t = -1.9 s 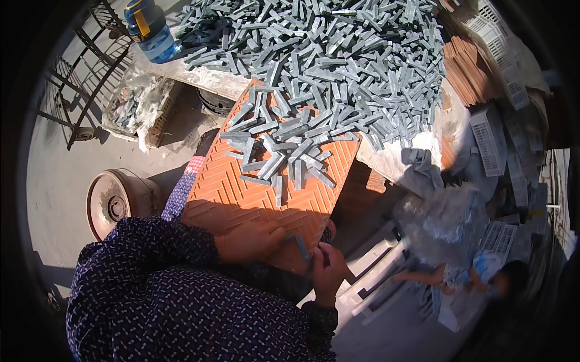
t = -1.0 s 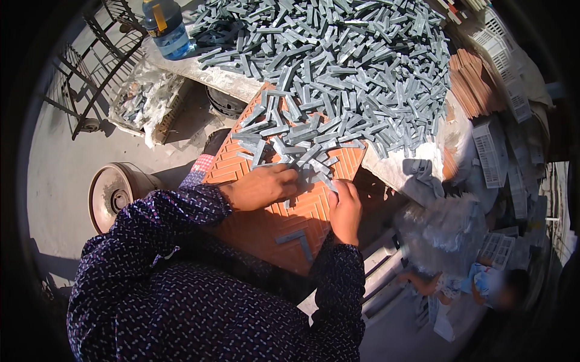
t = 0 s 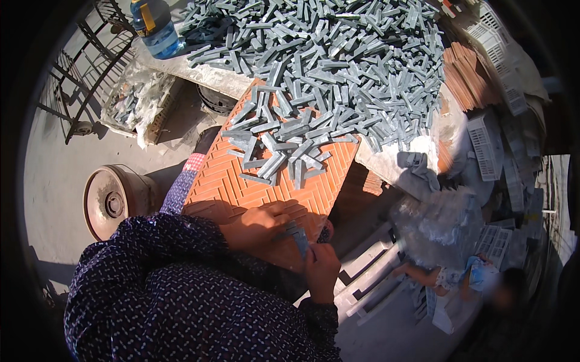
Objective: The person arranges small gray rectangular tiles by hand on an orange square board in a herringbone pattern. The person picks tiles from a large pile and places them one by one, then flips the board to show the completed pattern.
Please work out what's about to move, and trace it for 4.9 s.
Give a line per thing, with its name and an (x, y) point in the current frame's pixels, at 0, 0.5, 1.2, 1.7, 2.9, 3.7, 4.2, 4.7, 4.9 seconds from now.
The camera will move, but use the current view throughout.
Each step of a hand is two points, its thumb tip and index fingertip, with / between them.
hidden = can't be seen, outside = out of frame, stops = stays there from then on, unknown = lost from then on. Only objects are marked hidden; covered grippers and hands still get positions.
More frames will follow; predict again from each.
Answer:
gray rectangular tile: (298, 175) (298, 175) (298, 175) (298, 175) (300, 161) (294, 221) stops
gray rectangular tile: hidden hidden hidden hidden hidden (312, 173) (320, 161) (317, 197) (312, 225)
left hand: (280, 233)/(290, 218) (280, 230)/(289, 219) (279, 227)/(286, 218) (272, 222)/(274, 216) (300, 198)/(310, 190) (280, 226)/(293, 215) (289, 184)/(297, 176) (293, 188)/(304, 179) (297, 208)/(313, 193)
right hand: (309, 250)/(311, 244) (308, 244)/(312, 238) (304, 242)/(310, 238) (303, 233)/(309, 235) (312, 242)/(317, 237) (315, 227)/(318, 222) (319, 178)/(317, 168) (324, 208)/(328, 200) (316, 234)/(320, 227)

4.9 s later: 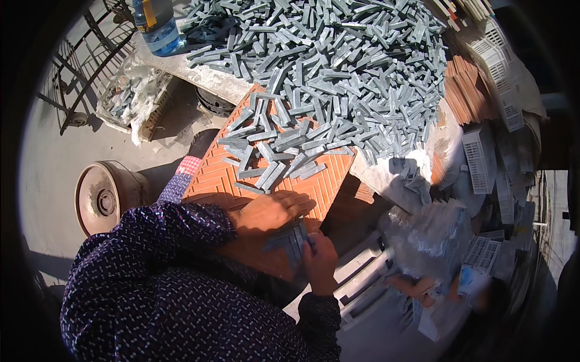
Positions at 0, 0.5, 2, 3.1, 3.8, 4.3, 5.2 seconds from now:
gray rectangular tile: (313, 171) (313, 171) (313, 171) (313, 171) (316, 182) (314, 220) (312, 217)
left hand: (290, 217)/(305, 203) (279, 232)/(294, 206) (268, 187)/(280, 171) (289, 216)/(303, 194) (289, 179)/(291, 163) (291, 191)/(301, 175) (289, 208)/(294, 198)
right hand: (306, 243)/(311, 236) (305, 232)/(309, 230) (312, 235)/(316, 229) (317, 203)/(320, 198) (322, 188)/(324, 178) (318, 231)/(322, 225) (317, 214)/(320, 210)

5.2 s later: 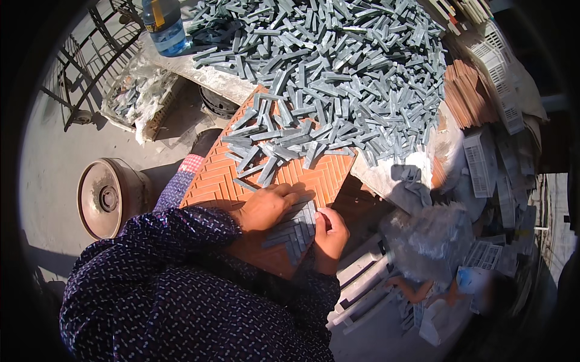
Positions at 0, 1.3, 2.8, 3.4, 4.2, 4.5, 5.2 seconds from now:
gray rectangular tile: (310, 156) (310, 156) (310, 156) (310, 156) (318, 155) (323, 165) (320, 199)
left hand: (290, 208)/(295, 198) (294, 200)/(293, 190) (292, 204)/(302, 197) (287, 204)/(300, 188) (286, 189)/(293, 179) (261, 183)/(263, 175) (270, 185)/(262, 167)
right hand: (318, 214)/(321, 210) (323, 221)/(327, 212) (317, 190)/(320, 184) (315, 196)/(314, 191) (317, 156)/(330, 152) (325, 176)/(333, 169) (321, 199)/(325, 193)

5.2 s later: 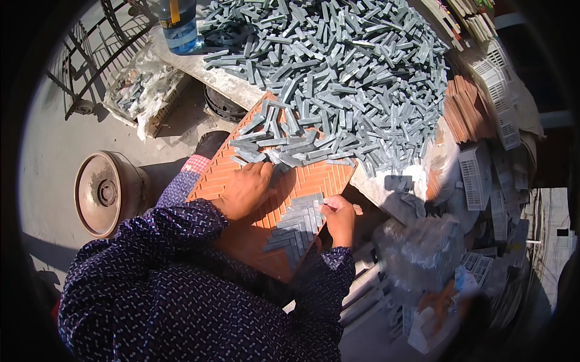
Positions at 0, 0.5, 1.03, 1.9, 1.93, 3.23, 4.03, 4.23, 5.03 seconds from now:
gray rectangular tile: (340, 162) (340, 162) (340, 162) (335, 167) (334, 167) (339, 164) (336, 182) (334, 183) hidden
left hand: (273, 190)/(267, 172) (274, 179)/(271, 169) (307, 192)/(313, 178) (303, 199)/(318, 181) (305, 195)/(319, 179) (311, 186)/(324, 173) (300, 200)/(302, 194) (298, 195)/(299, 188) (292, 163)/(296, 154)
right hand: (320, 206)/(324, 201) (319, 161)/(321, 149) (328, 201)/(332, 195) (336, 172)/(337, 164) (337, 173)/(339, 165) (341, 169)/(342, 157) (336, 187)/(341, 186) (348, 170)/(353, 165) (342, 189)/(346, 185)

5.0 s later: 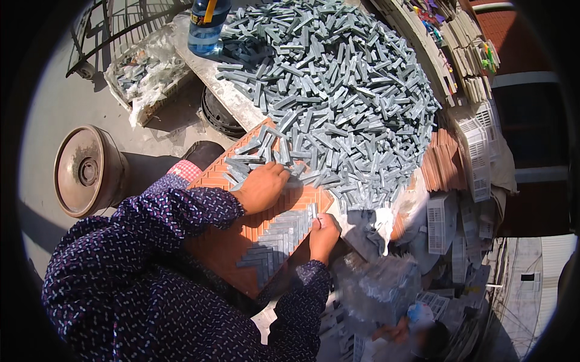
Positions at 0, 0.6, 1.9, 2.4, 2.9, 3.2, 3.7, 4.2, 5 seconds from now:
left hand: (277, 189)/(282, 181) (284, 210)/(298, 199) (257, 215)/(258, 204) (261, 220)/(265, 211) (292, 204)/(301, 195) (288, 205)/(301, 196) (291, 204)/(304, 195) (287, 181)/(290, 173) (302, 191)/(304, 187)
right hand: (315, 220)/(319, 217) (313, 212)/(315, 211) (277, 205)/(280, 194) (305, 210)/(309, 201) (307, 251)/(310, 247) (300, 260)/(301, 256) (300, 262)/(301, 258) (304, 262)/(307, 258) (300, 267)/(301, 264)

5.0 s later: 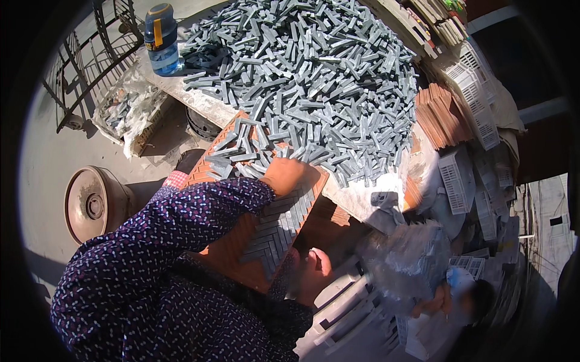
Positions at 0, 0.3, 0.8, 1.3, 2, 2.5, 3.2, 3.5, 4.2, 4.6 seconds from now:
gray rectangular tile: hidden hidden hidden hidden (234, 238) (231, 244) (232, 250) stops
gray rectangular tile: hidden hidden hidden hidden (237, 211) (221, 235) stops
gray rectangular tile: hidden hidden hidden hidden (224, 178) (224, 178) (224, 178) (228, 171) (221, 226) (227, 227)
gray rectangular tile: hidden hidden hidden hidden (245, 175) (245, 175) (245, 175) (247, 179) (234, 234) (237, 236)
left hand: (293, 175)/(295, 170) (296, 174)/(295, 171) (281, 175)/(293, 168) (250, 166)/(251, 162) (226, 217)/(227, 205) (212, 244)/(214, 232) (220, 230)/(218, 220) (231, 188)/(228, 177) (215, 236)/(220, 223) (219, 236)/(226, 225)
right hand: (309, 253)/(311, 249) (308, 254)/(310, 251) (308, 256)/(309, 253) (283, 223)/(286, 218) (237, 254)/(244, 246) (232, 252)/(236, 235) (245, 220)/(251, 206) (252, 191)/(258, 181) (239, 239)/(239, 227) (240, 241)/(243, 231)

